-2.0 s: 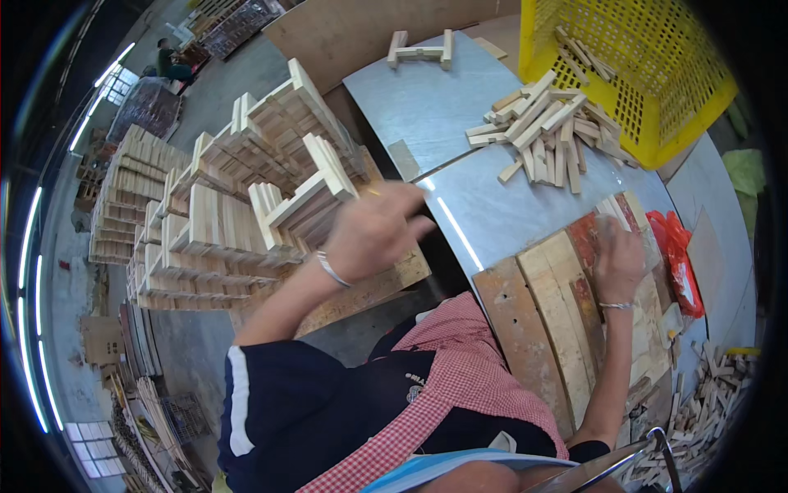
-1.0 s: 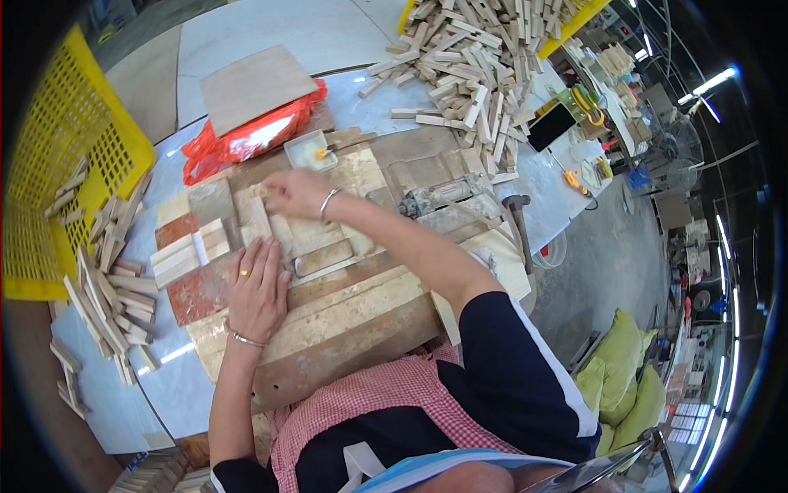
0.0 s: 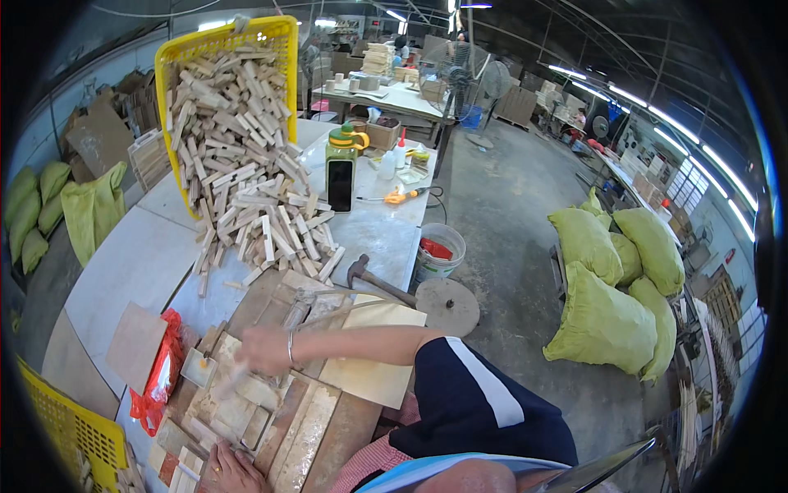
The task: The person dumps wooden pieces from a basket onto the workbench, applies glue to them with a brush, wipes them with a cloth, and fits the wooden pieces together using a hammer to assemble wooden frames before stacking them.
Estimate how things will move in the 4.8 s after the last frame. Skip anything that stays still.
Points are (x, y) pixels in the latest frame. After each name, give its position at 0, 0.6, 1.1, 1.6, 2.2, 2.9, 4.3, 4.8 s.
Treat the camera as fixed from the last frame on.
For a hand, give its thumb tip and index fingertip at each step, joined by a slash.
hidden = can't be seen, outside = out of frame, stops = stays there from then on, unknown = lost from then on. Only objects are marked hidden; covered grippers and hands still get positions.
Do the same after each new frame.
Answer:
pale notched wooden side strip: (204, 434) (211, 437) (217, 440) stops
pale wooden crossbar: (230, 380) (243, 412) (246, 422) (247, 421) (242, 423) (253, 421) (250, 416) (246, 422)
tan notched wooden side strip: (190, 470) (190, 470) (190, 470) (190, 470) (190, 470) (177, 479) (261, 369) (250, 383)
left hand: (237, 455)/(223, 445) (241, 457)/(224, 439) (241, 459)/(220, 437) (241, 452)/(221, 437) (294, 419)/(252, 404) (307, 414)/(272, 399) (310, 416)/(280, 392) (306, 421)/(277, 399)
right hand: (254, 365)/(243, 360) (265, 393)/(255, 394) (269, 388)/(254, 396) (271, 380)/(252, 395) (266, 388)/(255, 396) (179, 485)/(165, 473) (230, 364)/(228, 355) (333, 344)/(324, 340)

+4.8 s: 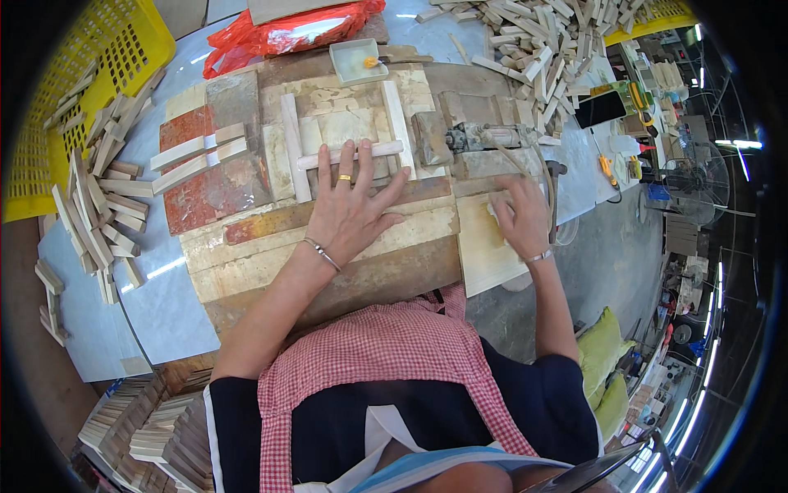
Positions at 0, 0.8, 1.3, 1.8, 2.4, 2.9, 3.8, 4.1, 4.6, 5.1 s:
pale notched wooden side strip: (295, 147) (295, 147) (294, 127) (381, 47) (434, 134) (410, 130) (403, 125) stops
pale wooden crossbar: (351, 155) (346, 158) (359, 145) (333, 94) (372, 145) (355, 152) (344, 155) (356, 151) stops
tan notched wooden side strip: (398, 128) hidden hidden hidden (316, 114) (294, 137) (297, 146) stops
white wiping cloth: (499, 212) (341, 129) (409, 118) (494, 216) (496, 211) (495, 201) (334, 132) (486, 222) (503, 235) (503, 235)
claw hammer: (554, 182) (554, 182) (554, 182) (554, 182) (554, 182) (554, 182) (554, 182) (554, 182) (554, 182) (580, 173)
left hand: (398, 216)/(406, 170) (390, 213)/(371, 166) (362, 189)/(360, 151) (335, 108)/(336, 100) (361, 162)/(366, 144) (376, 187)/(362, 143) (386, 209)/(369, 172) (393, 208)/(374, 153) (385, 206)/(366, 153) (386, 203)/(368, 150)
right hand: (499, 193)/(499, 182) (362, 135)/(350, 126) (396, 129)/(399, 113) (476, 207)/(482, 197) (485, 222)/(491, 196) (490, 203)/(490, 181) (354, 142)/(350, 125) (493, 218)/(493, 203) (559, 200)/(562, 186) (573, 199)/(576, 192)

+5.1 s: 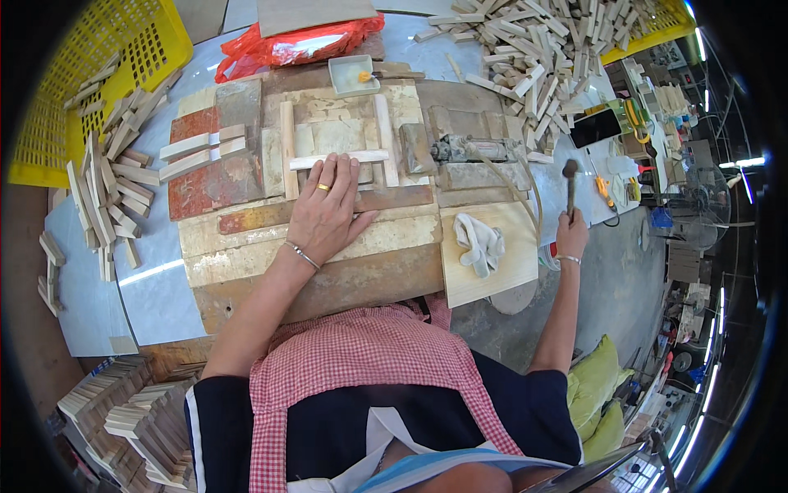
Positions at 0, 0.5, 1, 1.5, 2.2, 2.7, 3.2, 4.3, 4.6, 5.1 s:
pale notched wooden side strip: (385, 139) (385, 139) (385, 139) (385, 139) (386, 122) (92, 429) (131, 425) hidden hidden hidden
pale wooden crossbar: (339, 159) (338, 160) (342, 159) (343, 161) (345, 145) (121, 445) (148, 452) hidden hidden hidden
tan notched wooden side strip: (288, 149) (288, 149) (288, 149) (288, 149) (270, 143) (135, 480) (162, 476) hidden hidden hidden
claw hammer: (570, 187) (423, 165) (390, 136) (384, 127) (548, 196) hidden hidden (545, 190) stops
pale notched wooden side strip: (202, 142) (202, 142) (202, 142) (202, 142) (202, 142) (202, 142) (193, 146) (299, 131) (296, 154) (281, 145)
left hand: (370, 210)/(353, 158) (371, 213)/(354, 160) (372, 216)/(355, 165) (374, 217)/(357, 172) (345, 160)/(328, 150) (129, 434)/(121, 440) (157, 455)/(151, 456) (209, 272)/(200, 249) (246, 216)/(245, 187) (280, 189)/(278, 153)
right hand: (563, 215)/(567, 208) (447, 209)/(448, 172) (416, 190)/(415, 144) (418, 182)/(414, 140) (546, 216)/(554, 201) (539, 150)/(541, 139) (245, 154)/(233, 147) (289, 108)/(292, 86) (284, 135)/(288, 105) (470, 75)/(472, 74)

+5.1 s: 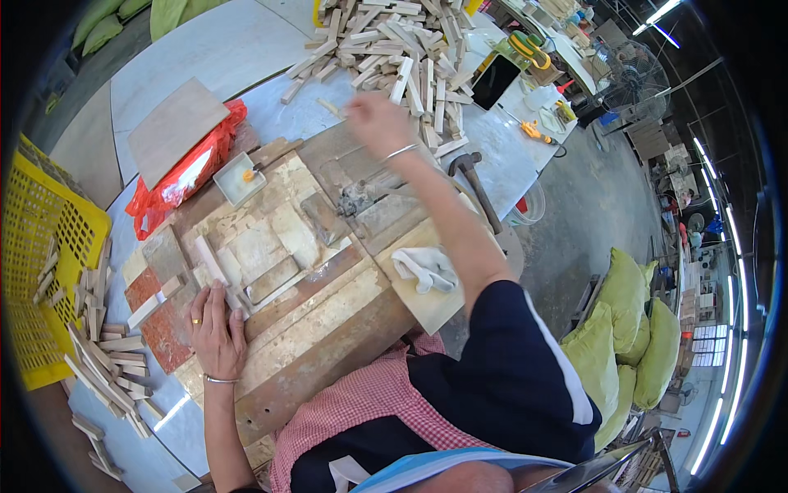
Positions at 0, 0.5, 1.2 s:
pale wooden crossbar: (401, 80) (402, 74) (263, 272)
right hand: (343, 117)/(346, 113) (391, 97)/(391, 87) (288, 252)/(283, 243)

